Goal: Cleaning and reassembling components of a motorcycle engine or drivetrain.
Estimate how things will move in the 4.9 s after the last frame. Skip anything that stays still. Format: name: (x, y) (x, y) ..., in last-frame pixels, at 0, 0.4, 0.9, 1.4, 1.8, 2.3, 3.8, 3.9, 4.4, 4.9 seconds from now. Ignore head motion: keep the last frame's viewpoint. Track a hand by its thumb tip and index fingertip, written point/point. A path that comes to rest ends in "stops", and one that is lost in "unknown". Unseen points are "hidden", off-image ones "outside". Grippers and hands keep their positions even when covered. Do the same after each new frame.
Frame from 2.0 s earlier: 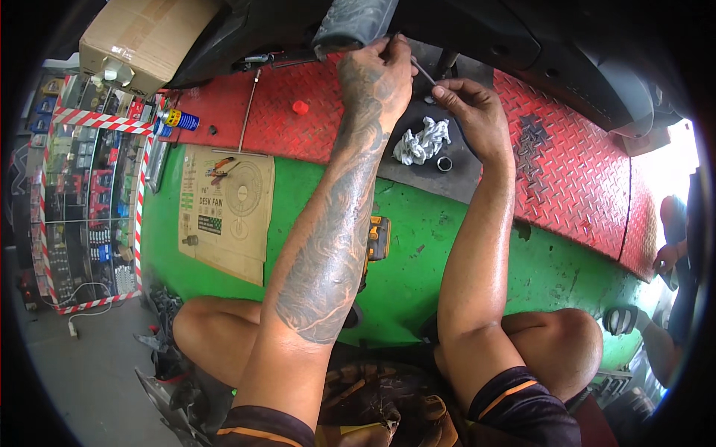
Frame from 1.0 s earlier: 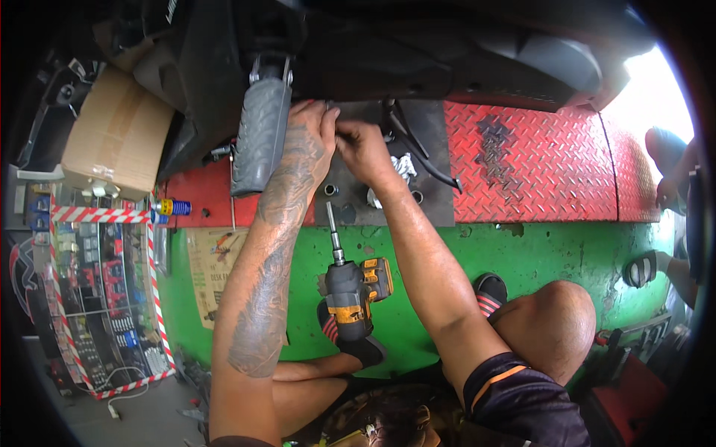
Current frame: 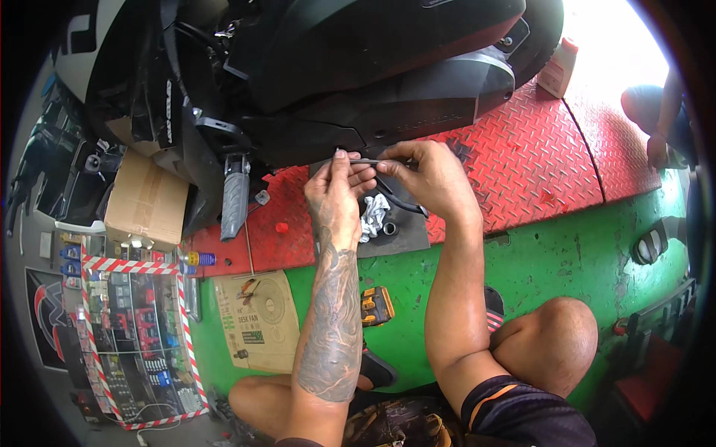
metal hex key: (364, 162) (357, 164) (357, 168) (343, 166) (344, 162) (289, 176) (292, 164) (293, 165) (288, 173) (305, 171)
left hand: (341, 150)/(358, 157) (347, 152)/(353, 160) (345, 152)/(350, 164) (346, 154)/(337, 169) (347, 167)/(341, 171) (261, 170)/(263, 165) (268, 151)/(267, 156) (268, 150)/(267, 156) (272, 156)/(269, 162) (304, 175)/(304, 185)
right hand: (383, 166)/(388, 161) (367, 171)/(371, 175) (367, 182)/(371, 174) (350, 189)/(357, 187) (352, 189)/(353, 185) (313, 187)/(313, 181) (317, 174)/(319, 171) (320, 172)/(324, 169) (300, 185)/(304, 182) (315, 193)/(307, 184)

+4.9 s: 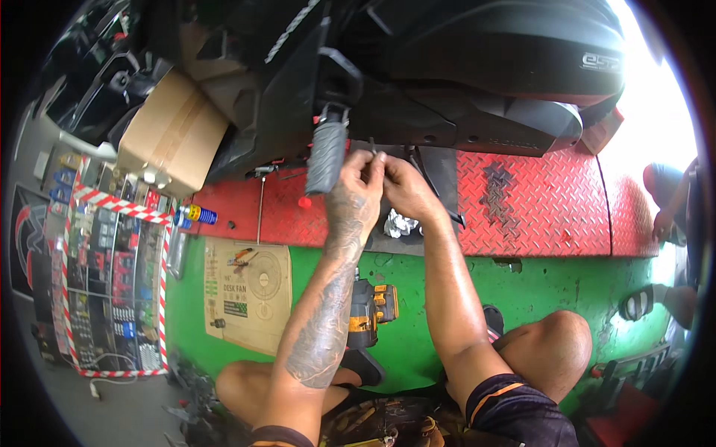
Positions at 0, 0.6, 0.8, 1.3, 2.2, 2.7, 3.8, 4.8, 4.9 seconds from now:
metal hex key: (374, 150) (388, 192) (392, 204) (401, 230) (366, 266) hidden hidden hidden hidden
orange and black impact driver: (365, 311) (365, 311) (365, 311) (365, 311) (365, 311) (365, 311) (382, 321) (385, 315) (387, 316)
T-handle socket wrench: (261, 209) (261, 209) (261, 209) (254, 205) (274, 251) (424, 301) hidden hidden hidden
large steel socket: (425, 225) (425, 220) (440, 224) (417, 225) (361, 227) (402, 276) hidden hidden hidden
medium steel socket: (353, 218) (353, 218) (353, 218) (353, 218) (366, 237) (408, 283) hidden hidden hidden
left hand: (378, 153)/(371, 164) (261, 291)/(262, 282) (296, 311)/(296, 306) (264, 222)/(254, 217) (253, 283)/(252, 279) (287, 320)/(284, 301) (253, 264)/(253, 251) (243, 219)/(241, 225) (249, 230)/(248, 235)
right hand: (374, 176)/(367, 165) (428, 225)/(435, 213) (441, 231)/(445, 215) (380, 200)/(386, 198) (395, 206)/(372, 203) (395, 249)/(389, 257) (382, 308)/(407, 288) (387, 304)/(399, 301) (392, 307)/(400, 302)

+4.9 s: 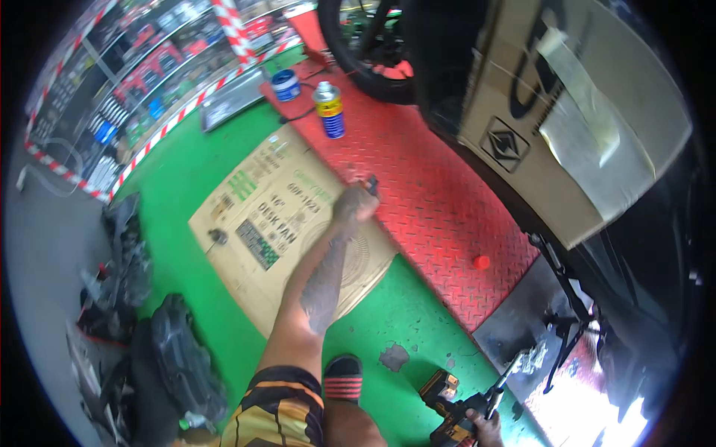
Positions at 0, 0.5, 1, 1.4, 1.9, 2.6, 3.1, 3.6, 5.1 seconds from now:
orange and black impact driver: (459, 418) outside (376, 430) (246, 125) (257, 21) (274, 14) outside outside outside
left hand: (375, 197)/(363, 197) outside outside (86, 385)/(89, 388) (55, 226)/(58, 242) outside outside outside outside
right hand: (471, 416)/(470, 410) outside/(464, 441) unknown

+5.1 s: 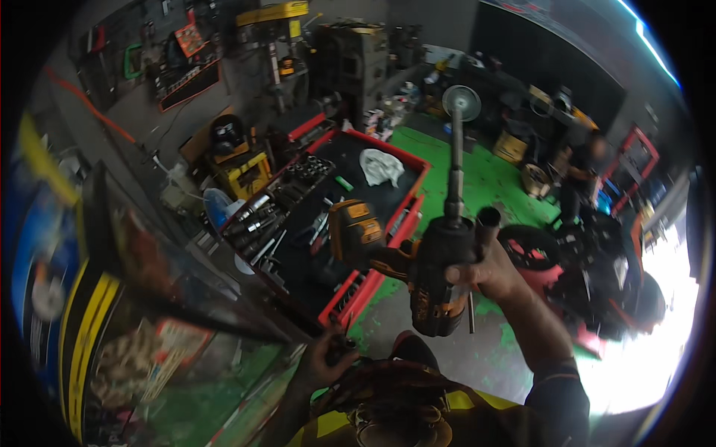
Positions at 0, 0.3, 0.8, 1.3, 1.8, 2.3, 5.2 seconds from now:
orange and black impact driver: (434, 274) (367, 226) (358, 228) (349, 223) (349, 223) (349, 223) hidden
T-handle socket wrench: (479, 263) (384, 150) (356, 161) (333, 157) (319, 168) (302, 185) hidden
orange-handled pliers: hidden hidden (332, 225) (316, 210) (309, 216) (309, 216) hidden
left hand: (357, 357)/(346, 337) (352, 299)/(335, 297) (353, 233)/(335, 234) (326, 218)/(312, 218) (347, 213)/(329, 201) (409, 389)/(405, 390) unknown
right hand: (449, 278)/(431, 232) (374, 166)/(349, 172) (347, 168)/(342, 186) (324, 161)/(331, 180) (326, 179)/(329, 184) (328, 173)/(322, 174) unknown

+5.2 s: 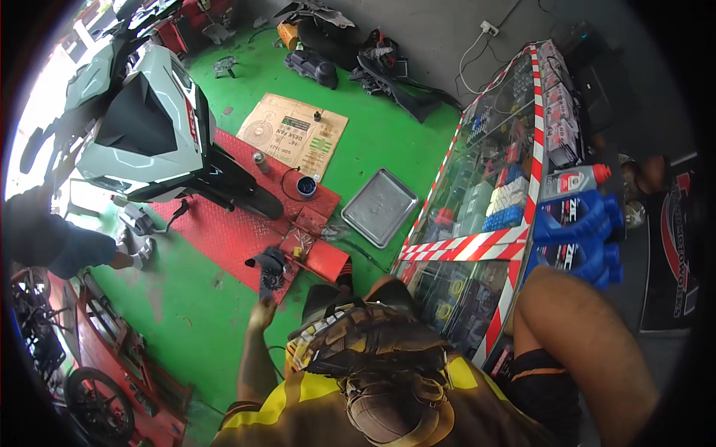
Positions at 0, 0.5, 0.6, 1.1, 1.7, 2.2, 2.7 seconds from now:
left hand: (275, 306)/(273, 305) (289, 327)/(283, 328) (292, 336)/(290, 338) (346, 224)/(342, 232) (328, 169)/(332, 179) (271, 92)/(272, 97) (221, 112)/(213, 117)

